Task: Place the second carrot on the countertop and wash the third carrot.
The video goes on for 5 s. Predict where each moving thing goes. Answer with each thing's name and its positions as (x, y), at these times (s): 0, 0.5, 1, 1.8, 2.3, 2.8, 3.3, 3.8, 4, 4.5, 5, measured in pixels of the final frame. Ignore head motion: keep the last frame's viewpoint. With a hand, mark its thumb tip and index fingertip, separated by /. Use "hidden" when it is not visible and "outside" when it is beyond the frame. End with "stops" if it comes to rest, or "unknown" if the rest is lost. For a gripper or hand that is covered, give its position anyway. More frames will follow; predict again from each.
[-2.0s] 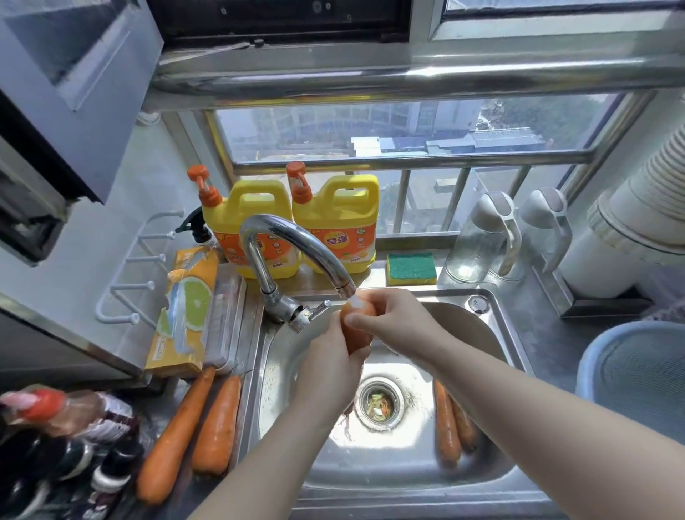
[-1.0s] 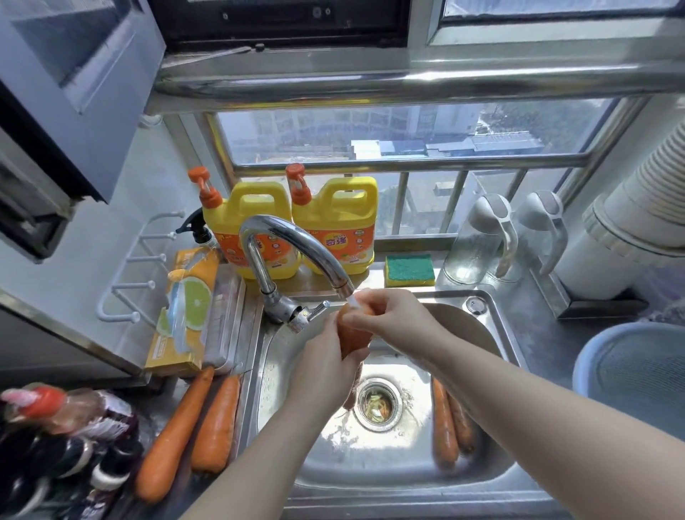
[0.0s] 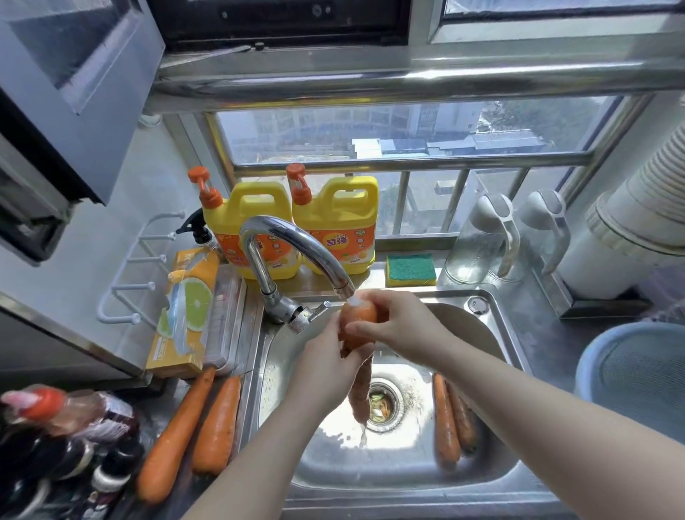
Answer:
large orange carrot: (360, 354) (375, 358) (391, 329) (391, 331) (387, 330) (389, 336) (398, 334) (396, 329) (392, 327) (384, 328) (385, 328)
left hand: (375, 347)/(362, 316) (357, 343)/(336, 312) (356, 303)/(353, 310) (352, 316)/(361, 308) (341, 309)/(355, 304) (330, 299)/(348, 297) (353, 313)/(361, 309) (367, 329)/(352, 300) (366, 308)/(347, 297) (349, 315)/(336, 299) (364, 328)/(343, 303)
right hand: (345, 333)/(350, 317) (356, 340)/(349, 346) (401, 351)/(397, 330) (386, 358)/(399, 338) (384, 352)/(395, 330) (384, 359)/(393, 337) (396, 352)/(404, 330) (396, 345)/(401, 323) (389, 343)/(395, 322) (380, 341)/(388, 325) (389, 340)/(390, 323)

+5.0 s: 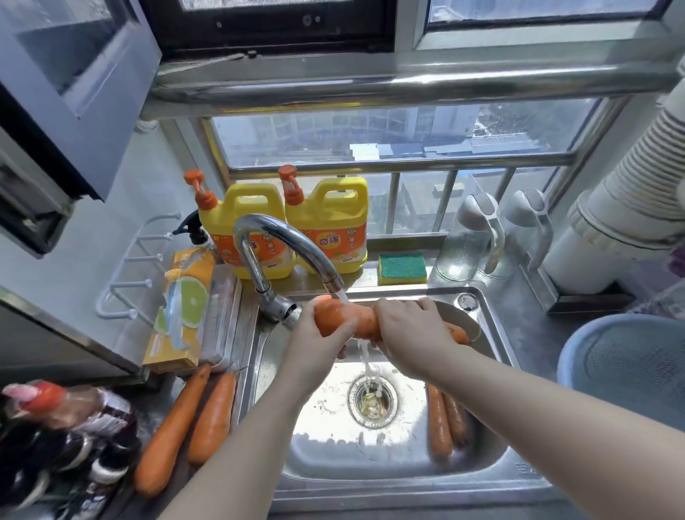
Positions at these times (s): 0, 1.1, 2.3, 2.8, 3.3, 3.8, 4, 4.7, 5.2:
large orange carrot: (375, 323) (359, 317) (353, 323) (356, 326) (352, 326) (358, 327) (369, 323) (367, 324) (362, 325)
left hand: (354, 322)/(334, 299) (323, 297)/(322, 316) (320, 306)/(335, 340) (308, 309)/(319, 332) (311, 310)/(329, 345) (330, 315)/(327, 311) (328, 306)/(330, 316) (322, 304)/(332, 333) (324, 311)/(326, 311)
right hand: (379, 334)/(380, 318) (335, 334)/(360, 324) (350, 306)/(342, 309) (368, 303)/(363, 320) (330, 340)/(332, 317) (356, 303)/(353, 322) (341, 323)/(334, 307) (359, 339)/(343, 308) (369, 336)/(359, 305)

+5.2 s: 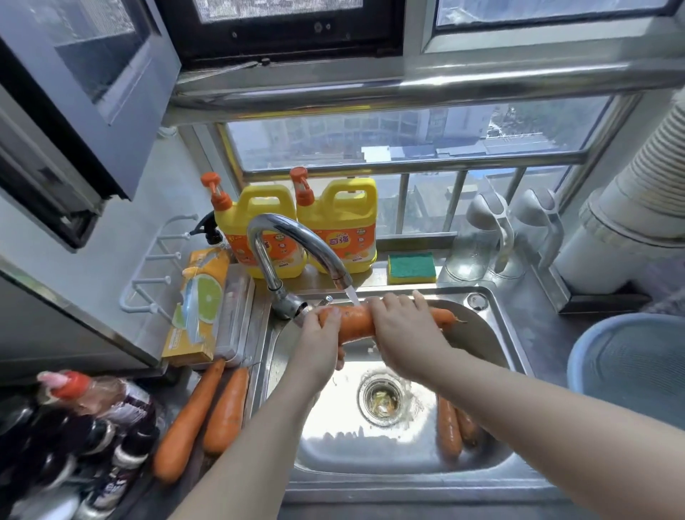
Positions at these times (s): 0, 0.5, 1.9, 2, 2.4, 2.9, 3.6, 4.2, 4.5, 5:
large orange carrot: (370, 322) (372, 317) (386, 304) (390, 306) (389, 322) (389, 316) (373, 317) (366, 321) (362, 318) (370, 314)
left hand: (333, 308)/(336, 308) (337, 302)/(338, 307) (361, 323)/(338, 285) (369, 321)/(344, 287) (331, 301)/(340, 307) (368, 313)/(336, 292) (344, 297)/(322, 295) (336, 309)/(322, 298) (333, 302)/(318, 301) (330, 290)/(335, 305)
right hand: (377, 332)/(368, 303) (381, 335)/(368, 286) (393, 320)/(394, 293) (395, 321)/(398, 295) (382, 338)/(390, 315) (383, 336)/(395, 316) (362, 334)/(376, 314) (356, 311)/(373, 330) (351, 307)/(377, 329) (356, 328)/(364, 306)

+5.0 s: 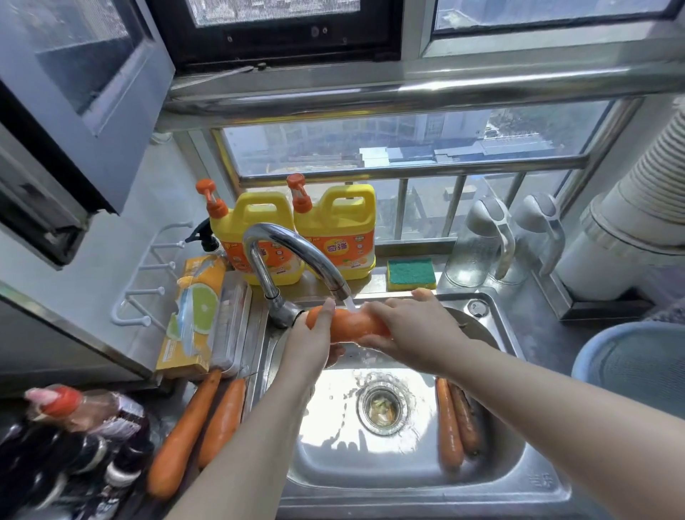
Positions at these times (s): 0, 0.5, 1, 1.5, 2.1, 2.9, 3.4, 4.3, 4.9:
right hand: (355, 340)/(363, 316) (345, 323)/(367, 337) (354, 322)/(358, 323) (354, 328)/(354, 319) (348, 330)/(360, 321) (338, 332)/(355, 316) (349, 341)/(353, 329) (357, 335)/(350, 326) (352, 321)/(356, 325)

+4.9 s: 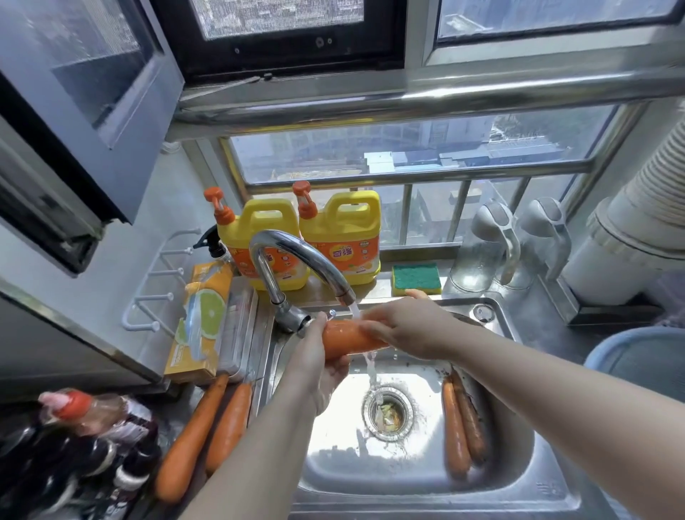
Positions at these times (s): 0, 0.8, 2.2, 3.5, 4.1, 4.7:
large orange carrot: (370, 333) (368, 331) (370, 333) (361, 368) (370, 369) (383, 369)
left hand: (327, 315)/(337, 332) (329, 313)/(332, 315) (328, 322)/(331, 312) (370, 357)/(361, 358) (383, 362)/(368, 349) (363, 334)/(362, 337)
right hand: (357, 326)/(361, 330) (354, 337)/(371, 337) (340, 329)/(365, 340) (349, 320)/(357, 331) (348, 337)/(359, 341) (385, 355)/(368, 353)

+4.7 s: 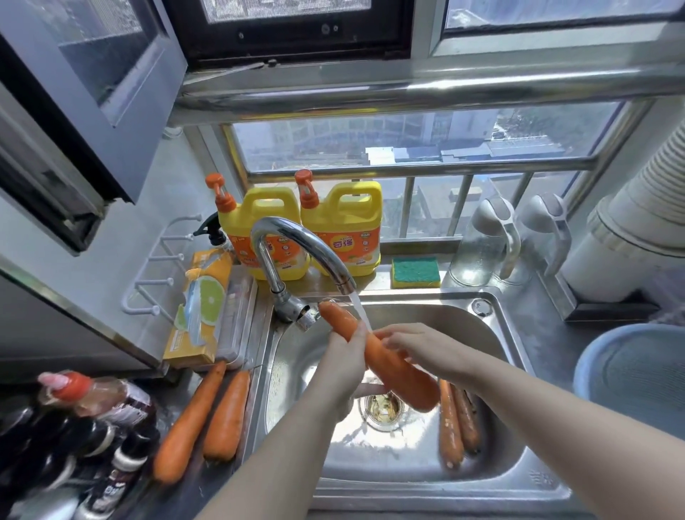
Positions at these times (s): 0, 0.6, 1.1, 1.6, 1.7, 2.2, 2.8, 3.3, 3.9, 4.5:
large orange carrot: (381, 358) (396, 347) (381, 338) (401, 341) (403, 342) (394, 328) (388, 323) (394, 323) (395, 329) (391, 328)
left hand: (362, 323)/(361, 327) (343, 305)/(363, 315) (331, 302)/(342, 311) (366, 323)/(342, 316) (349, 315)/(341, 315) (376, 325)/(332, 309) (350, 309)/(361, 312) (370, 314)/(367, 308) (355, 306)/(368, 318) (361, 306)/(360, 312)
right hand: (384, 345)/(366, 342) (399, 374)/(398, 349) (385, 357)/(379, 324) (411, 371)/(416, 349) (410, 371)/(410, 340) (395, 348)/(405, 346) (392, 343)/(403, 342) (407, 345)/(414, 343) (410, 354)/(405, 329) (402, 356)/(398, 332)

